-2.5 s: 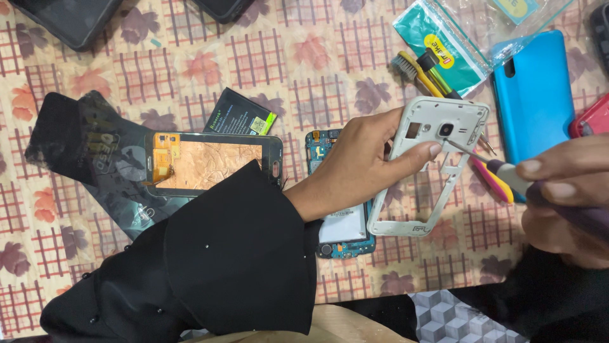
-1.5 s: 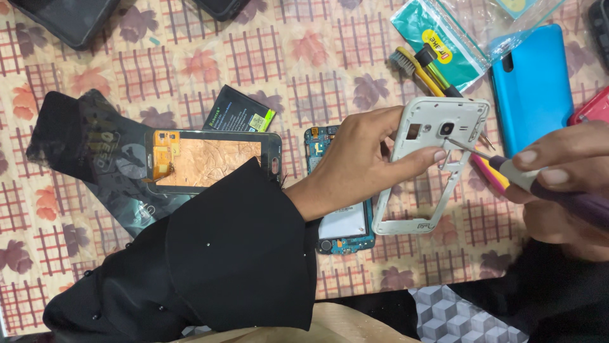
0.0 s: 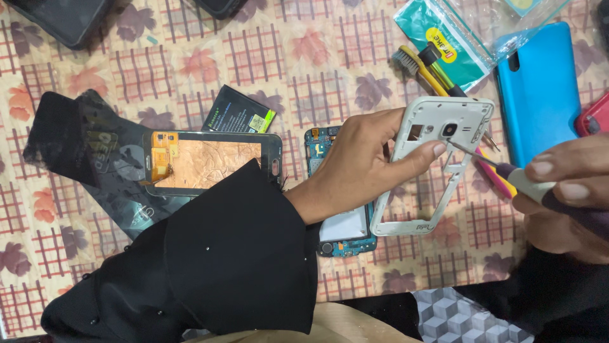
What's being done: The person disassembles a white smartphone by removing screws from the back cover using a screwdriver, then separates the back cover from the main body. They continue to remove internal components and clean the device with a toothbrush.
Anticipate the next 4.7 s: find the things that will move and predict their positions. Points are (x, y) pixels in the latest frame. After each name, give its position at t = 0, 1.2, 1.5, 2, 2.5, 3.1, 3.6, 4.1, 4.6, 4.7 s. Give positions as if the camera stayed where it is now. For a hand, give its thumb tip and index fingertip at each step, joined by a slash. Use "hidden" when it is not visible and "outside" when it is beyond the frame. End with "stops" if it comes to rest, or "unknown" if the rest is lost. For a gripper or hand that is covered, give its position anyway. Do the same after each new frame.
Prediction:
white phone mid-frame cover: (432, 164) (424, 163) stops
purple and white screwdriver: (544, 193) (537, 179) (543, 176) (550, 153) (543, 172) (548, 181) (571, 189) (493, 151) (475, 141) (475, 137)
left hand: (438, 153)/(436, 139) (431, 149)/(429, 134) (430, 148)/(428, 132) (429, 145)/(426, 130) (427, 146)/(423, 135) (425, 145)/(424, 131) (425, 143)/(426, 131) (431, 145)/(423, 136) (426, 130)/(418, 131) (427, 130)/(421, 128)
right hand: (518, 192)/(571, 178) (510, 175)/(548, 156) (508, 172)/(539, 153) (511, 165)/(545, 139) (501, 176)/(529, 155) (512, 159)/(550, 150) (526, 167)/(545, 179) (450, 149)/(511, 112) (441, 136)/(546, 72) (440, 133)/(548, 64)

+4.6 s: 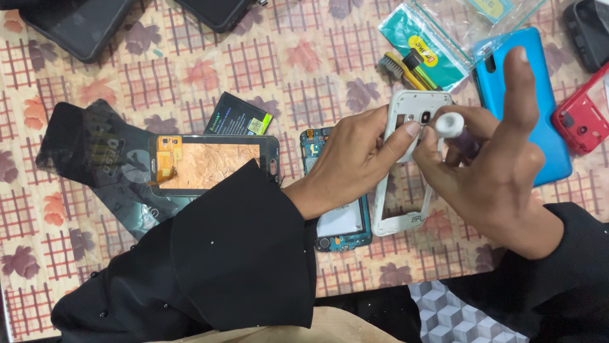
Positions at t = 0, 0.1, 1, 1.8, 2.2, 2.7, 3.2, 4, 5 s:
white phone mid-frame cover: (410, 162) (412, 161) (404, 166) (413, 161) (410, 142) (320, 123) (286, 133) (232, 149) (232, 149)
purple and white screwdriver: (461, 137) (461, 134) (447, 121) (442, 129) (525, 76) (433, 138) (436, 140) (369, 256) (370, 273)
left hand: (415, 129)/(408, 131) (416, 129)/(411, 128) (420, 127)/(416, 119) (418, 132)/(411, 135) (394, 111)/(402, 125) (318, 82)/(309, 62) (292, 154)/(280, 107) (331, 239)/(318, 142) (330, 238)/(318, 143)
right hand: (430, 134)/(520, 70) (429, 132)/(522, 63) (431, 123)/(497, 70) (429, 132)/(485, 86) (495, 108)/(513, 73) (428, 160)/(433, 104) (420, 163)/(429, 127) (368, 253)/(357, 234) (388, 252)/(363, 239)

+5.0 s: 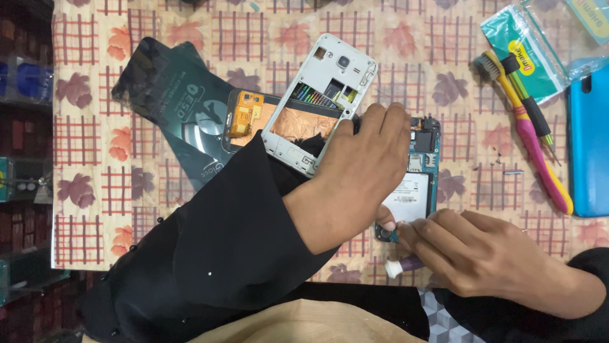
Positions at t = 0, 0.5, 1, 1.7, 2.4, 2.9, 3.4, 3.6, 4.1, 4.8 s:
purple and white screwdriver: (409, 264) (407, 270) (437, 265) (418, 266) (426, 299) (510, 178) (493, 128) (547, 109) (578, 87) (586, 94)
pink and yellow toothbrush: (525, 131) (525, 131) (525, 131) (525, 131) (525, 131) (525, 131) (525, 131) (525, 131) (525, 131) (537, 116)
teal main circuit board: (422, 157) (422, 157) (424, 158) (448, 142) (405, 77) (438, 89) (467, 98) (471, 96) (467, 93) (467, 93)
teal L-shaped sub-board: (393, 236) (393, 236) (393, 236) (398, 240) (400, 256) (466, 157) (454, 127) (467, 114) stops
left hand: (376, 221)/(390, 120) (375, 209)/(390, 127) (381, 155)/(386, 139) (403, 138)/(401, 121) (371, 104)/(388, 56) (401, 106)/(401, 95) (440, 106)/(459, 82) (438, 125)/(458, 90) (418, 164)/(449, 99) (374, 202)/(377, 100)
right hand: (431, 247)/(409, 228) (426, 245)/(418, 230) (442, 279)/(428, 230) (417, 271)/(410, 224) (414, 263)/(416, 240) (471, 177)/(481, 156) (482, 133)/(479, 99) (519, 120)/(527, 87) (570, 92)/(585, 86) (533, 153)/(532, 128)

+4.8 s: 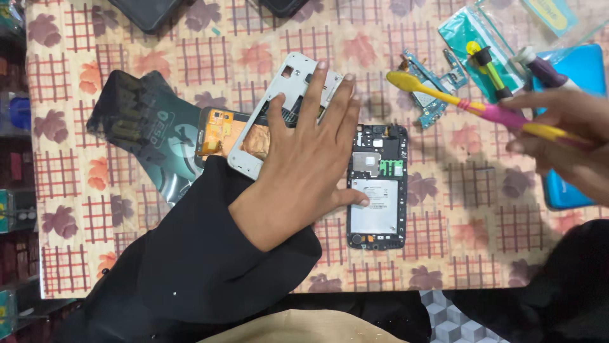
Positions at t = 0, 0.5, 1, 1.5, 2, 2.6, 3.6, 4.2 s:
pink and yellow toothbrush: (495, 112) (477, 169) (497, 175) (495, 217) (458, 209) (432, 141) (355, 322) (334, 300)
teal L-shaped sub-board: (434, 113) (434, 113) (434, 113) (434, 113) (434, 113) (447, 98) (398, 259) (383, 244)
left hand: (359, 204)/(351, 104) (364, 202)/(380, 122) (361, 204)/(390, 126) (362, 198)/(390, 122) (364, 199)/(390, 123) (365, 184)/(377, 131) (380, 177)/(378, 121) (378, 182)/(376, 121)
right hand: (517, 142)/(515, 116) (510, 176)/(493, 159) (545, 182)/(522, 148) (528, 196)/(505, 173) (503, 191)/(474, 180) (451, 129)/(444, 109) (398, 259)/(401, 261) (379, 252)/(383, 245)

